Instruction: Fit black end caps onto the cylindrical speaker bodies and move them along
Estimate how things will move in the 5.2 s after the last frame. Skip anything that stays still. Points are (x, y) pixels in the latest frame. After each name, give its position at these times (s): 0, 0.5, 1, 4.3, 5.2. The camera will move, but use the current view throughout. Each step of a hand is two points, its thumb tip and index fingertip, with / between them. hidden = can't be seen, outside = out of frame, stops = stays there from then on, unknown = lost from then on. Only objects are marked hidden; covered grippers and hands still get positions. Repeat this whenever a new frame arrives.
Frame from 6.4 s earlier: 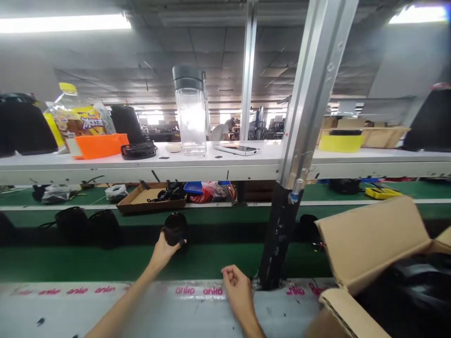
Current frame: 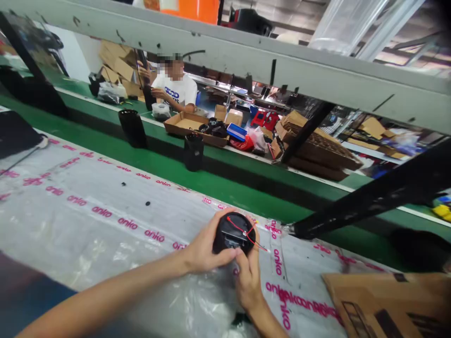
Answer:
left hand: (236, 256)/(235, 212) (241, 209)/(242, 215) (242, 215)/(230, 222) (234, 264)/(257, 220) (259, 230)/(248, 229)
right hand: (238, 246)/(248, 223) (238, 241)/(250, 219) (237, 244)/(245, 220) (283, 335)/(279, 311) (281, 194)/(256, 196)

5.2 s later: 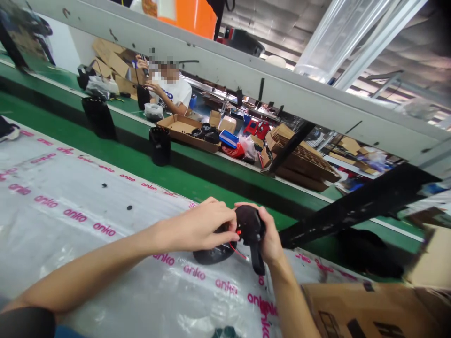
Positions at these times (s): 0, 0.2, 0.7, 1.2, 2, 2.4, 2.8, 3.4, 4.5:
black cylindrical speaker body: (214, 246) (217, 245) (224, 239) (217, 243) stops
left hand: (240, 238)/(229, 237) (238, 229)/(231, 231) (244, 248)/(237, 238) (242, 227)/(238, 224) (240, 226)/(233, 224) (239, 223)/(232, 220) (235, 224)/(232, 224) (227, 226)/(221, 215) (237, 231)/(237, 228)
right hand: (263, 202)/(240, 204) (256, 207)/(235, 204) (261, 207)/(237, 203) (262, 229)/(252, 206) (261, 235)/(249, 209) (263, 229)/(248, 209) (268, 224)/(250, 214) (261, 226)/(246, 211) (254, 238)/(246, 213)

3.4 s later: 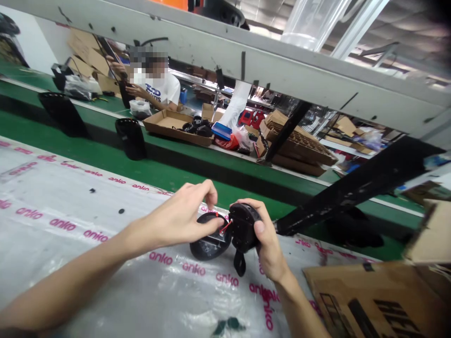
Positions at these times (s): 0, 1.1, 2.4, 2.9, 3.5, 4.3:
black cylindrical speaker body: (211, 238) (213, 239) (210, 238) (218, 276) (202, 272) (208, 263)
black end cap with strap: (244, 226) (246, 228) (216, 230) (221, 274) (210, 270) (214, 262)
left hand: (221, 222)/(214, 211) (232, 226)/(232, 223) (201, 215)/(217, 212) (198, 265)/(217, 247) (201, 256)/(208, 252) (206, 252)/(223, 242)
right hand: (256, 218)/(240, 204) (248, 232)/(241, 207) (227, 242)/(238, 209) (243, 288)/(234, 254) (237, 285)/(240, 270) (243, 281)/(241, 265)

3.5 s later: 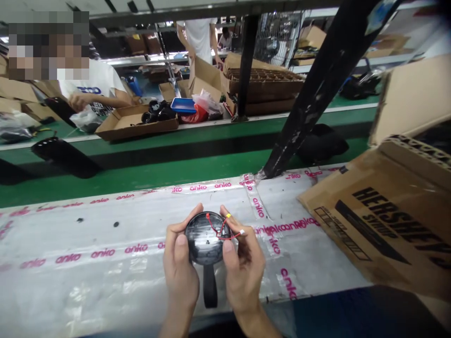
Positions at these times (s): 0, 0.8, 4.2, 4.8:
black cylindrical speaker body: (207, 241) (209, 234) (159, 151) (159, 151)
black end cap with strap: (207, 238) (208, 232) (153, 138) (153, 138)
black cylindrical speaker body: (323, 144) (323, 144) (239, 145) (229, 256)
left hand: (182, 232)/(193, 225) (187, 227)/(205, 211) (247, 162)/(236, 136) (238, 294)/(209, 229)
right hand: (223, 240)/(224, 226) (226, 235)/(224, 222) (285, 240)/(277, 243) (243, 286)/(245, 228)

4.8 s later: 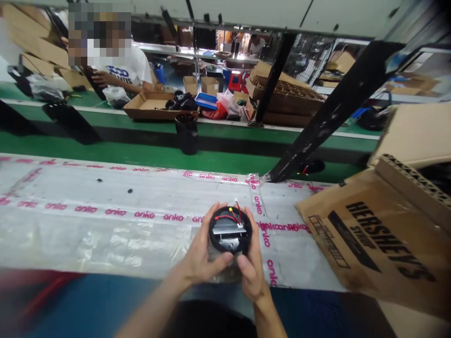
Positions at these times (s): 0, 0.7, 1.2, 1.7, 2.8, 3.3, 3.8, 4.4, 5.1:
black cylindrical speaker body: (230, 231) (233, 230) (235, 233) (233, 231) (233, 232) (240, 242) (237, 239) (238, 238) (241, 244)
left hand: (233, 259)/(217, 206) (230, 244)/(221, 211) (231, 244)/(224, 210) (220, 251)/(231, 257) (240, 198)/(241, 204) (238, 210)/(236, 221) (239, 210)/(238, 219) (235, 211)/(231, 215) (234, 211)/(223, 219)
right hand: (238, 253)/(247, 213) (240, 243)/(245, 215) (252, 253)/(242, 256) (244, 251)/(237, 253) (241, 251)/(241, 252) (266, 225)/(255, 224) (250, 225)/(251, 239) (249, 221)/(253, 237) (247, 217)/(262, 238)

